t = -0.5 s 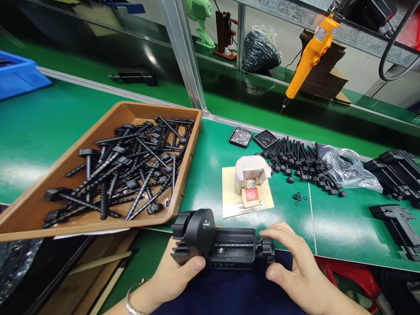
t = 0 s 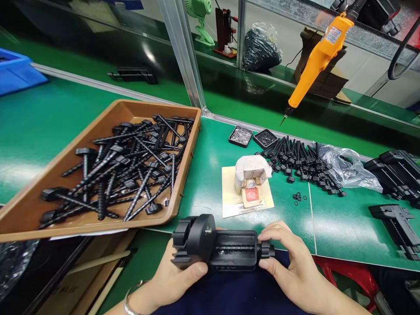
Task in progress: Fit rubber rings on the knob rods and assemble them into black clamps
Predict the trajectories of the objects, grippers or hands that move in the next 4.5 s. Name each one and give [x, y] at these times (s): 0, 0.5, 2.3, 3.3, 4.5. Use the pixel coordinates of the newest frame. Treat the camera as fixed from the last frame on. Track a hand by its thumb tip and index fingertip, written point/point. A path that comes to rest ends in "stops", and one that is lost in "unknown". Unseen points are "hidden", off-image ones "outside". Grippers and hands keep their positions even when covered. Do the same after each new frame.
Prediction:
black clamp with knob rod: [219, 246] [225, 247] [282, 224] [272, 177] [271, 190]
left hand: [205, 258]/[217, 235] [213, 259]/[214, 219] [208, 241]/[213, 199] [260, 200]/[260, 174] [254, 199]/[261, 174]
right hand: [262, 260]/[258, 242] [260, 256]/[259, 251] [248, 236]/[297, 192] unknown

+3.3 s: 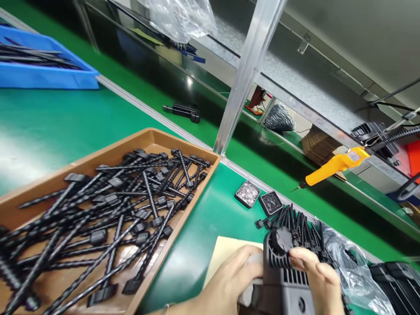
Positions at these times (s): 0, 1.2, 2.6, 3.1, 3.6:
black clamp with knob rod: [286, 282] [285, 312] [282, 266] [285, 305] [282, 313]
left hand: outside/[275, 276] [257, 314]/[278, 281] [264, 294]/[264, 277] outside/[275, 279] [259, 311]/[275, 277]

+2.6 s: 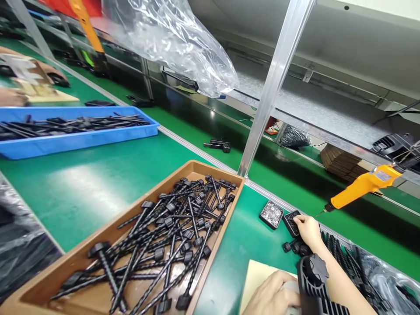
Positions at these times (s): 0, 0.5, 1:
black clamp with knob rod: [318, 296] outside outside
left hand: outside/[300, 308] outside/[312, 308] outside/[312, 306]
right hand: [294, 217]/[295, 219] [350, 284]/[353, 295] outside

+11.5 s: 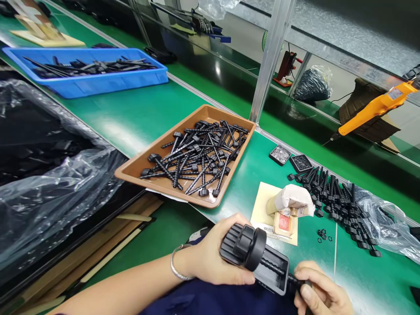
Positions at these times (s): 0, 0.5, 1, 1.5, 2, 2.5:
black clamp with knob rod: [257, 257] [256, 255] [251, 250] [248, 246] [251, 250] [254, 250]
left hand: [252, 283]/[253, 239] [243, 261]/[249, 232] unknown

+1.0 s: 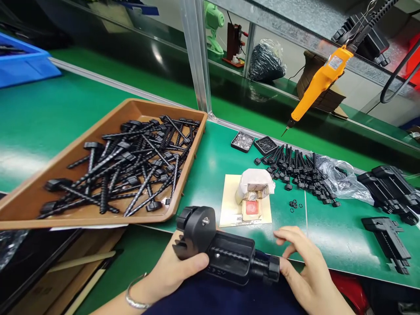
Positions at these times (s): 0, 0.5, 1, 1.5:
right hand: [280, 260]/[271, 249] [267, 270]/[269, 255] [262, 272]/[266, 255] [261, 269]/[262, 255]

